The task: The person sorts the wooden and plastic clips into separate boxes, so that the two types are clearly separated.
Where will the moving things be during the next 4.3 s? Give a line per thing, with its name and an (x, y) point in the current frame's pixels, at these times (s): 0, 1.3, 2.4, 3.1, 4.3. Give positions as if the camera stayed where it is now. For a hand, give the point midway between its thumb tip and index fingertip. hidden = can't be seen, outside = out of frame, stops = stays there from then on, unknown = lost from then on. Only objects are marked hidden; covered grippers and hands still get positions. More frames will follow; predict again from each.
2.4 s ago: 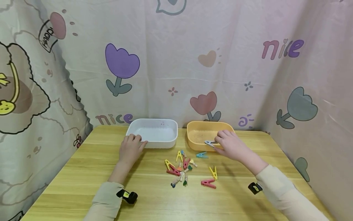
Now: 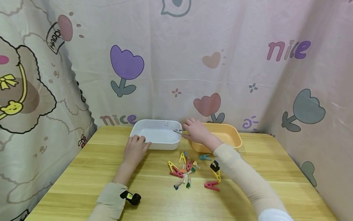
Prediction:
pale gray-blue plastic clip: (179, 132) (162, 127) (152, 122) (150, 133) (150, 133)
right hand: (179, 133) (160, 129) (150, 124) (147, 120) (156, 121)

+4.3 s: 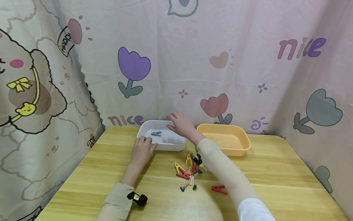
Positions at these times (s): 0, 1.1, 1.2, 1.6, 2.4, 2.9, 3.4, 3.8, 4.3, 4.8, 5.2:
right hand: (163, 122) (187, 124) (190, 125) (198, 128) (214, 135) (217, 144) (215, 154) (212, 161) (213, 164) stops

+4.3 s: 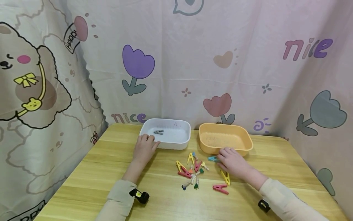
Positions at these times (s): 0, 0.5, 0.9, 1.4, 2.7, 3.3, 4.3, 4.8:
turquoise plastic clip: (213, 159) (214, 159) (214, 159) (213, 159) (204, 151) (198, 145) (189, 135) (185, 130)
right hand: (215, 164) (217, 163) (217, 163) (216, 161) (206, 155) (200, 149) (192, 137) (186, 131)

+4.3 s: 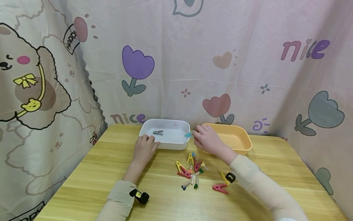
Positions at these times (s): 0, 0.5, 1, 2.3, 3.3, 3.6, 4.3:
turquoise plastic clip: (189, 135) (184, 130) (180, 125) (170, 120) (168, 128) (170, 134) (170, 134)
right hand: (191, 138) (186, 132) (181, 127) (171, 123) stops

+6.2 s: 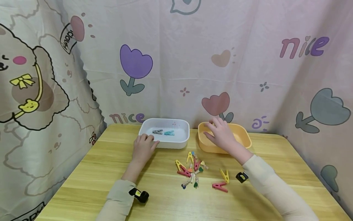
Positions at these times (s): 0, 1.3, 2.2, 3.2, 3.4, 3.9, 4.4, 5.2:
yellow plastic clip: (226, 176) (226, 176) (226, 176) (226, 176) (225, 175) (221, 171) (218, 166) (215, 157)
right hand: (201, 130) (220, 157) (227, 172) (225, 174) (224, 173) (223, 171) (220, 167) (217, 157)

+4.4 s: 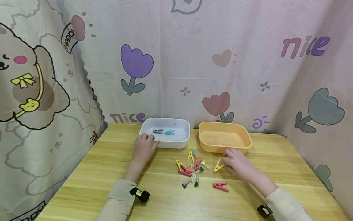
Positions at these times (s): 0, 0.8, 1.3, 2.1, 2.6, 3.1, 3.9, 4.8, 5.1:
yellow plastic clip: (218, 166) (215, 156) (212, 149) (202, 136) (196, 132) (191, 129) (183, 128) (180, 129) (180, 127)
right hand: (221, 167) (217, 157) (214, 149) (204, 136) (198, 131) (192, 129) (183, 128) (179, 128) (180, 126)

